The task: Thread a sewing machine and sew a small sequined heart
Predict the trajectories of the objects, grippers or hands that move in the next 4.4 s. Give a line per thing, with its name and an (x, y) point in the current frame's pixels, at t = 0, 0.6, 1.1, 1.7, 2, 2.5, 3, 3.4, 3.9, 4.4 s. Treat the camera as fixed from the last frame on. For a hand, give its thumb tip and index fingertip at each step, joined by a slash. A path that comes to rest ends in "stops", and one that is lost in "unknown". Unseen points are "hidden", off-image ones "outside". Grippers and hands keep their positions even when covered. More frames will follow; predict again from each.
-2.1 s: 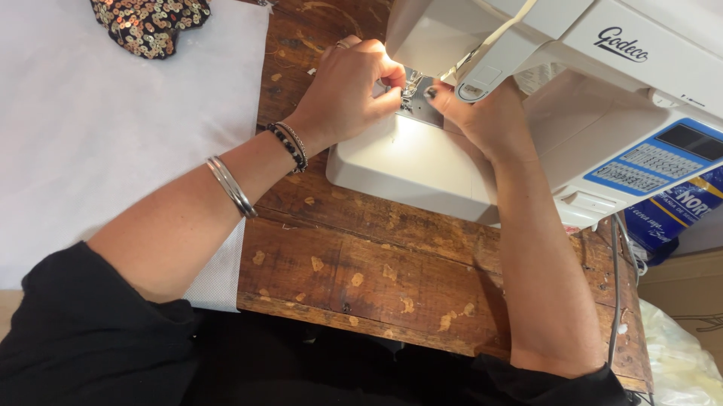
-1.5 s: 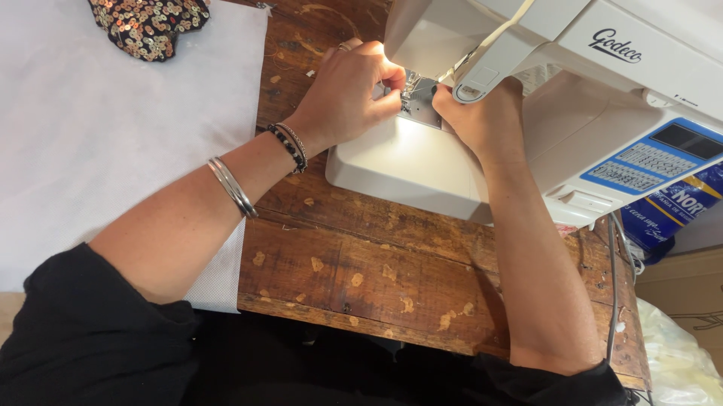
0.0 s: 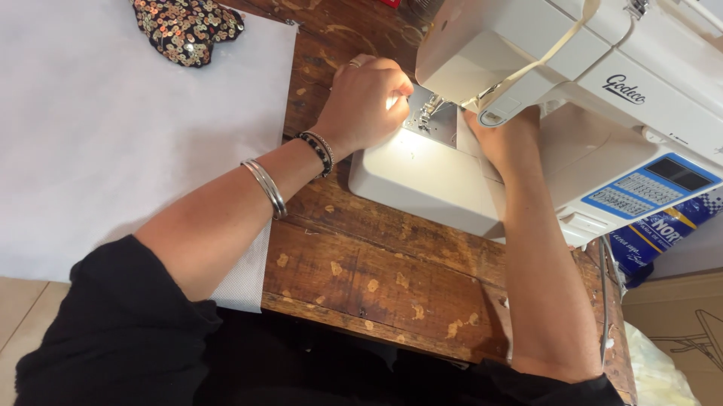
thin pale needle thread: hidden hidden hidden (432, 117) (434, 122) (440, 128) (437, 135) stops
left hand: (394, 100)/(404, 99) (400, 103)/(406, 99) (404, 112)/(408, 103) (414, 114)/(403, 119) (410, 114)/(402, 118) (364, 105)/(376, 108) (419, 150)/(423, 155) (433, 133)/(443, 133) (405, 130)/(411, 141) (406, 132)/(422, 137)
right hand: (457, 105)/(477, 95) (443, 95)/(459, 80) (445, 101)/(454, 82) (443, 131)/(442, 126) (443, 134)/(442, 130) (446, 141)/(443, 137) (439, 146)/(439, 143) (434, 154)/(434, 156) (439, 154)/(436, 152) (443, 153)/(439, 150)

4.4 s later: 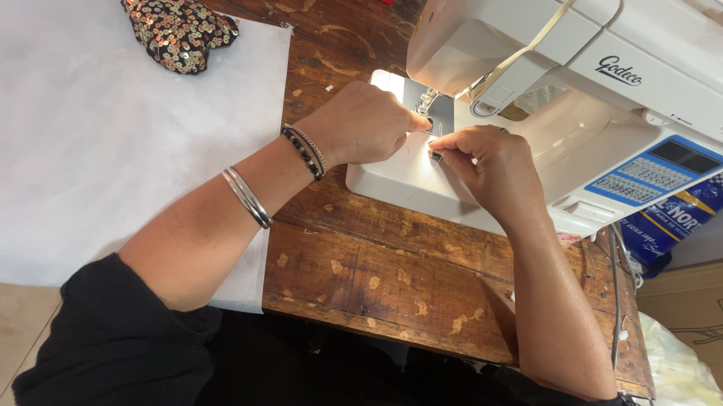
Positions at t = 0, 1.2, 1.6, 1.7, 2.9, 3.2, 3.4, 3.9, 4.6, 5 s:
white sewing machine extension table: (401, 176) (401, 176) (401, 176) (401, 176) (410, 168) (415, 162) (335, 199) (328, 26) (350, 66) (350, 66)
white hinged bobbin cover: hidden hidden hidden hidden hidden hidden (430, 147) (430, 147) (430, 147) (409, 162)
left hand: (402, 130)/(419, 134) (395, 133)/(420, 117) (421, 141)/(438, 121) (417, 142)/(410, 133) (408, 138)/(351, 130) (415, 138)/(365, 103) (318, 145)/(307, 136) outside (381, 160)/(397, 102) (362, 196)/(389, 142)
right hand: (440, 149)/(436, 147) (443, 150)/(439, 146) (449, 151)/(444, 147) (443, 156)/(439, 154) (458, 143)/(457, 120) (477, 195)/(486, 174) (483, 211)/(491, 197) (475, 219)/(481, 209) (468, 216)/(467, 213) (473, 219)/(473, 218)

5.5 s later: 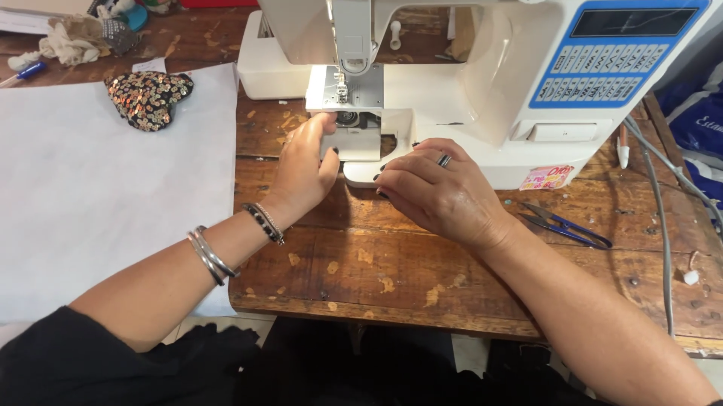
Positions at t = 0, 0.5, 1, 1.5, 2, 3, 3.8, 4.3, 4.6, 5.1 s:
metal bobbin case: (348, 118) (347, 123) (308, 192) (289, 212) (288, 201) (286, 183) (295, 162) (267, 163) (270, 183) (291, 203)
bobbin with pale thread: hidden hidden (363, 144) (363, 144) (351, 154) (349, 183) (358, 160) (454, 203) (380, 188) (348, 224)
left hand: (332, 155)/(334, 118) (351, 131)/(349, 129) (301, 200)/(300, 200) (284, 217)/(276, 225) outside (287, 184)/(286, 180) (297, 175)/(294, 176) (275, 179)/(264, 180) (277, 200)/(270, 197) (292, 214)/(299, 212)
right hand: (380, 182)/(381, 181) (382, 187)/(383, 184) (377, 189)/(374, 188) (374, 158)/(365, 160) (350, 162)/(351, 160) (334, 191)/(331, 171) (338, 168)/(342, 150) (442, 201)/(439, 204) (364, 203)/(354, 180) (332, 221)/(336, 209)

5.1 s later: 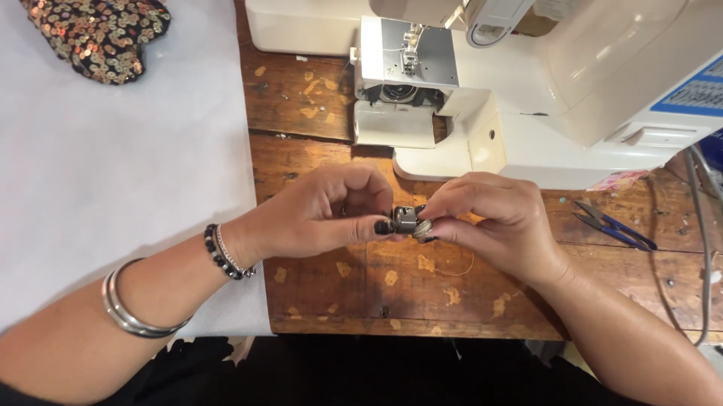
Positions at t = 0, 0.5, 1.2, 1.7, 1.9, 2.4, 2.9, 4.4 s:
metal bobbin case: (404, 220) (404, 225) (405, 235) (405, 242) (406, 224) (409, 222) (406, 217) (390, 210)
left hand: (390, 229)/(389, 223) (391, 222)/(386, 227) (393, 234)/(388, 230) (390, 247)/(395, 229) (394, 234)/(413, 212) (397, 239)/(403, 205) (399, 232)/(422, 208) (388, 223)/(388, 200)
right hand: (425, 232)/(427, 217) (423, 236)/(423, 217) (426, 232)/(431, 227) (419, 240)/(434, 228) (418, 230)/(425, 224) (415, 235)/(430, 219) (406, 238)/(407, 210) (435, 242)/(426, 237)

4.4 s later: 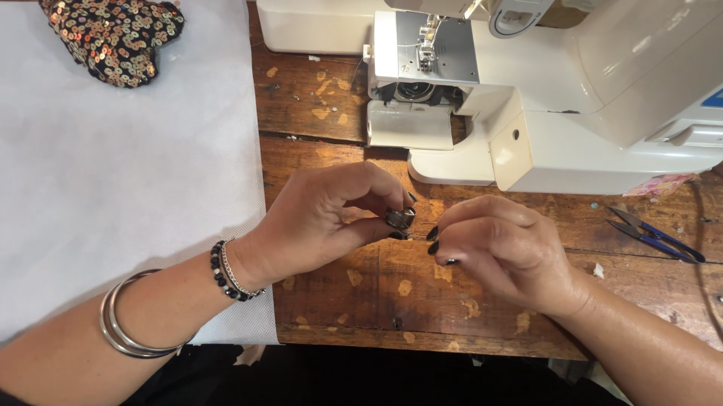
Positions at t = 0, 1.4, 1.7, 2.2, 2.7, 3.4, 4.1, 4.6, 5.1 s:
metal bobbin case: (400, 218) (322, 94) (320, 92) (336, 106) (354, 130) (431, 107) (434, 93) (429, 94) (421, 96)
left hand: (398, 230)/(398, 207) (339, 107)/(336, 79) (336, 104)/(331, 77) (350, 126)/(341, 89) (357, 142)/(369, 115) (425, 117)/(423, 117) (421, 101)/(423, 96) (418, 87)/(404, 23) (406, 89)/(403, 17)
right hand: (448, 252)/(439, 247) (519, 190)/(508, 186) (505, 208)/(496, 206) (473, 255)/(467, 251) (457, 272)/(447, 265) (455, 279)/(460, 275) (450, 271)/(448, 267) (450, 244)/(445, 245) (448, 234)/(446, 231)

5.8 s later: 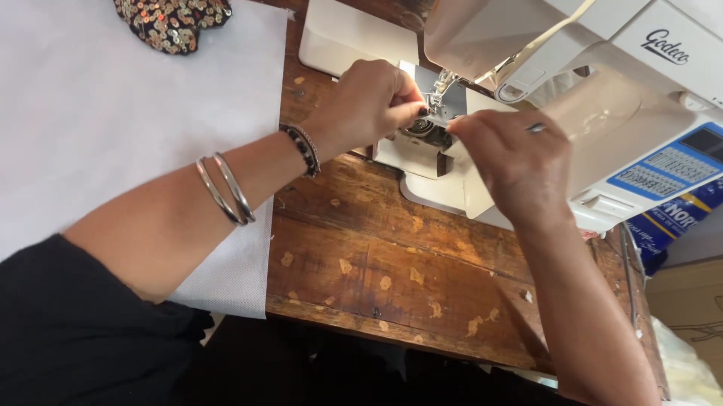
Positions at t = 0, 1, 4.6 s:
white hinged bobbin cover: (407, 156) (428, 163) (440, 145)
left hand: (425, 115)/(412, 134) (404, 168)/(395, 171) (412, 129)/(410, 134)
right hand: (463, 111)/(457, 128) (461, 187)/(457, 186) outside

